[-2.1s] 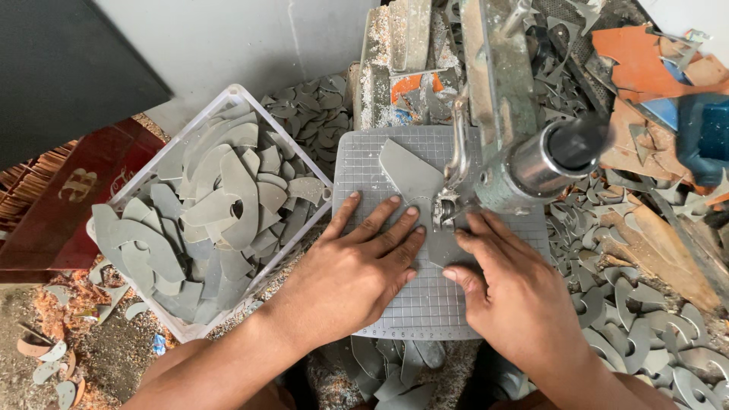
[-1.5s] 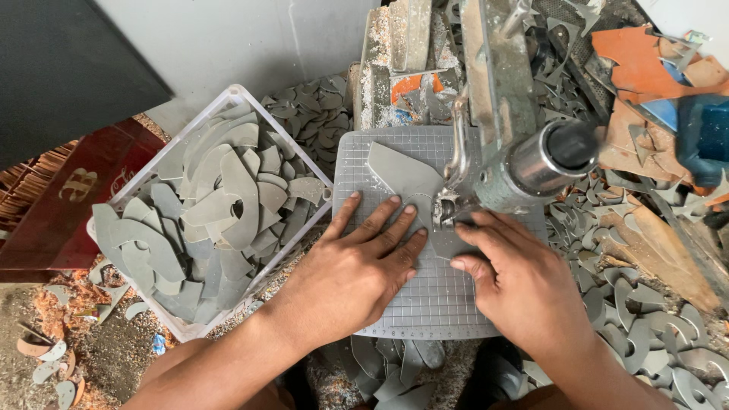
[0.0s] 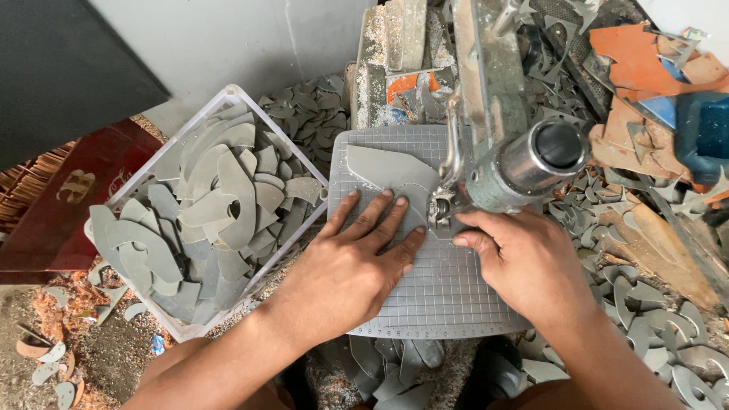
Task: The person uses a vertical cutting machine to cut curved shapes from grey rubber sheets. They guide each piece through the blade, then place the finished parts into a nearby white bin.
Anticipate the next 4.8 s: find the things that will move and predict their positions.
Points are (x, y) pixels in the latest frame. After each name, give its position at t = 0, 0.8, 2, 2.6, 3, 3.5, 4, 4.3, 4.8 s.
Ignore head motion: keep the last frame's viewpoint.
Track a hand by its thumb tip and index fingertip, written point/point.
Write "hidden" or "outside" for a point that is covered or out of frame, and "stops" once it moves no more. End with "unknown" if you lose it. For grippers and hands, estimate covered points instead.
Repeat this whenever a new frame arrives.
curved grey rubber piece: (419, 182) (417, 176) (413, 135) (650, 202) hidden hidden hidden hidden hidden
curved grey rubber piece: hidden hidden hidden hidden hidden (417, 337) (465, 402) (465, 278) (434, 257)
left hand: (403, 268)/(416, 230) (407, 268)/(416, 230) (397, 238)/(409, 189) (353, 164)/(330, 110) (381, 211)/(356, 140) (380, 208)/(360, 144) (380, 210)/(359, 144) (405, 287)/(415, 250) (390, 293)/(388, 252)
right hand: (467, 237)/(460, 217) (467, 225)/(469, 214) (491, 201)/(495, 186) (651, 241)/(658, 208) (620, 351)/(631, 335) (396, 341)/(427, 318) (475, 399)/(465, 379) (511, 277)/(522, 252) (472, 309)/(472, 266)

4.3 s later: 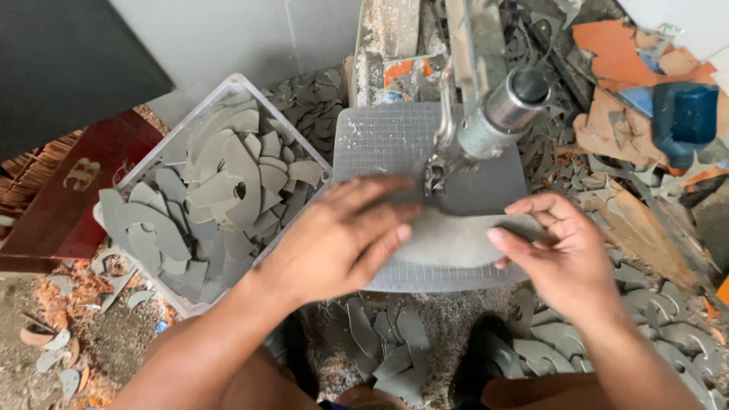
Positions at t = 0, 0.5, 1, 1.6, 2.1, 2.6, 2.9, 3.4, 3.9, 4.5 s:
curved grey rubber piece: (456, 238) (427, 220) (420, 212) (421, 210) (422, 208) (426, 209) (430, 209) (434, 208) stops
left hand: (401, 242)/(410, 210) (388, 252)/(385, 216) (381, 219)/(381, 190) (383, 214)/(383, 184) (385, 215)/(384, 183) (389, 221)/(391, 183) (391, 225)/(394, 185) (405, 236)/(401, 195) (412, 238)/(406, 199) (420, 239)/(409, 200)
right hand: (497, 240)/(507, 218) (462, 268)/(461, 228) (463, 254)/(450, 231) (462, 246)/(450, 224) (464, 243)/(451, 221) (476, 227)/(460, 211) (482, 219)/(469, 205) (492, 201)/(481, 189) (482, 195)/(482, 188) (483, 186)/(482, 175)

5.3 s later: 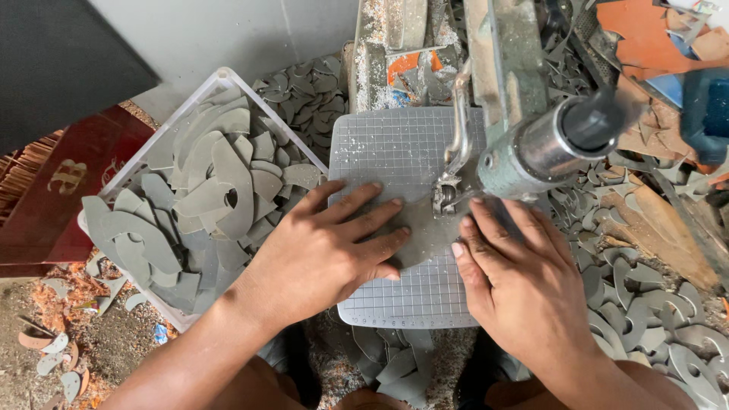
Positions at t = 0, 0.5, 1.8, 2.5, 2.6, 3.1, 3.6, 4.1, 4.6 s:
curved grey rubber piece: (431, 228) (434, 227) (435, 203) (437, 204) (434, 205) (433, 197) (432, 192) (431, 187) (427, 181)
left hand: (392, 279)/(398, 236) (414, 291)/(411, 239) (450, 291)/(439, 230) (440, 304)/(411, 210) (424, 304)/(402, 215) (426, 301)/(412, 220) (430, 300)/(413, 215) stops
right hand: (461, 252)/(469, 223) (464, 240)/(472, 211) (466, 212)/(474, 199) (464, 223)/(477, 200) (438, 276)/(462, 245) (441, 275)/(459, 248) (453, 267)/(464, 243) (460, 257)/(467, 233) (465, 250)/(468, 219)

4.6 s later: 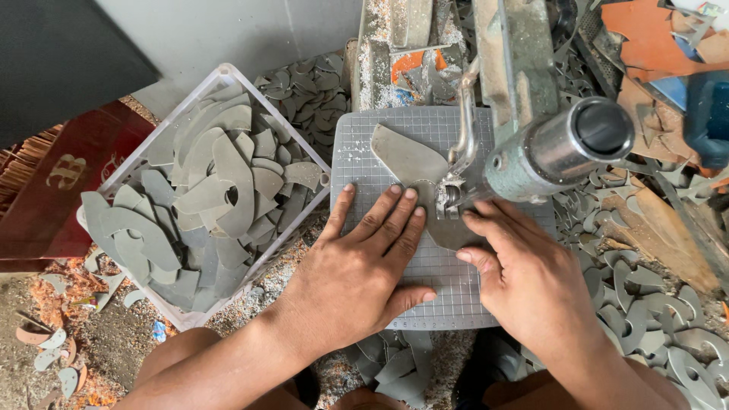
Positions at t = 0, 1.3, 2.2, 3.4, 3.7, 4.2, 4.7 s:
curved grey rubber piece: (431, 180) (426, 172) (420, 166) (417, 159) (417, 156) (559, 194) hidden
left hand: (434, 300)/(415, 211) (437, 300)/(416, 213) (437, 294)/(418, 210) (441, 289)/(416, 205) (437, 277)/(414, 197) (398, 230)/(386, 185) (373, 184)/(334, 121)
right hand: (468, 250)/(472, 219) (473, 232)/(473, 205) (478, 217)/(474, 195) (473, 205)/(473, 178) (481, 205)/(473, 182) (544, 194)/(560, 165) (687, 329)/(691, 309)

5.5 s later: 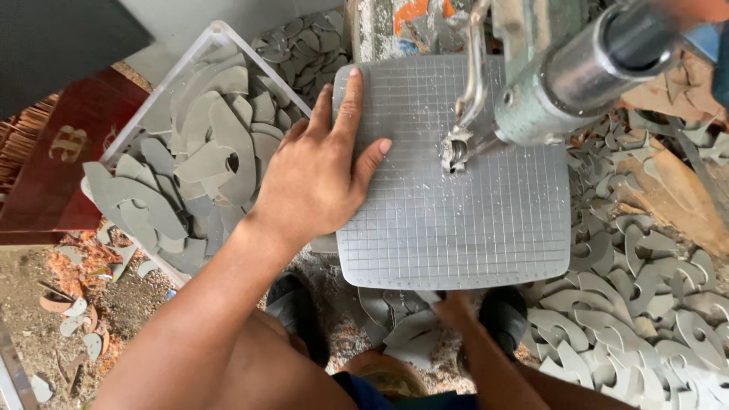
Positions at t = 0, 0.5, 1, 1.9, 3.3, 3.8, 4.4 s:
curved grey rubber piece: (431, 297) (687, 164) (449, 214) (439, 184) (453, 182) (457, 180) (464, 177)
left hand: (384, 144)/(346, 70) (382, 158)/(367, 94) (389, 246)/(387, 211) (389, 192)/(384, 152) (415, 217)/(400, 177) (427, 223)/(411, 186) (443, 223)/(423, 189)
right hand: (428, 295)/(441, 280) (681, 193)/(680, 169) (501, 260)/(491, 225) (501, 233)/(485, 214) (516, 176)/(530, 155) (515, 155)/(529, 126) (546, 122)/(552, 121)

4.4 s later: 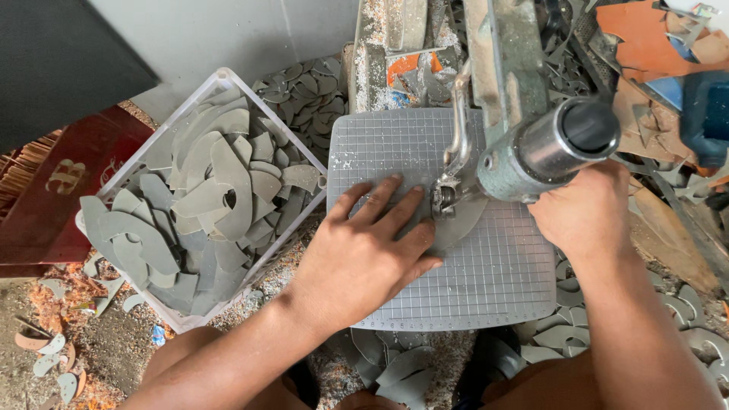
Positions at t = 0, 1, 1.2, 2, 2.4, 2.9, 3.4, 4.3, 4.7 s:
curved grey rubber piece: (453, 221) (433, 232) (433, 229) (439, 207) (436, 204) (433, 201) (435, 204) (432, 196) (431, 190)
left hand: (434, 267)/(415, 233) (399, 289)/(402, 238) (408, 293)/(407, 239) (435, 296)/(424, 233) (444, 291)/(426, 228) (457, 287)/(430, 223) (442, 298)/(408, 214) (424, 296)/(406, 215) (427, 296)/(408, 215)
right hand: (527, 171)/(533, 171) (455, 256)/(471, 224) (457, 251)/(472, 219) (464, 233)/(471, 204) (465, 225)/(471, 201) (464, 213)/(467, 190) (447, 249)/(466, 222) (447, 265)/(462, 246) (456, 256)/(467, 239)

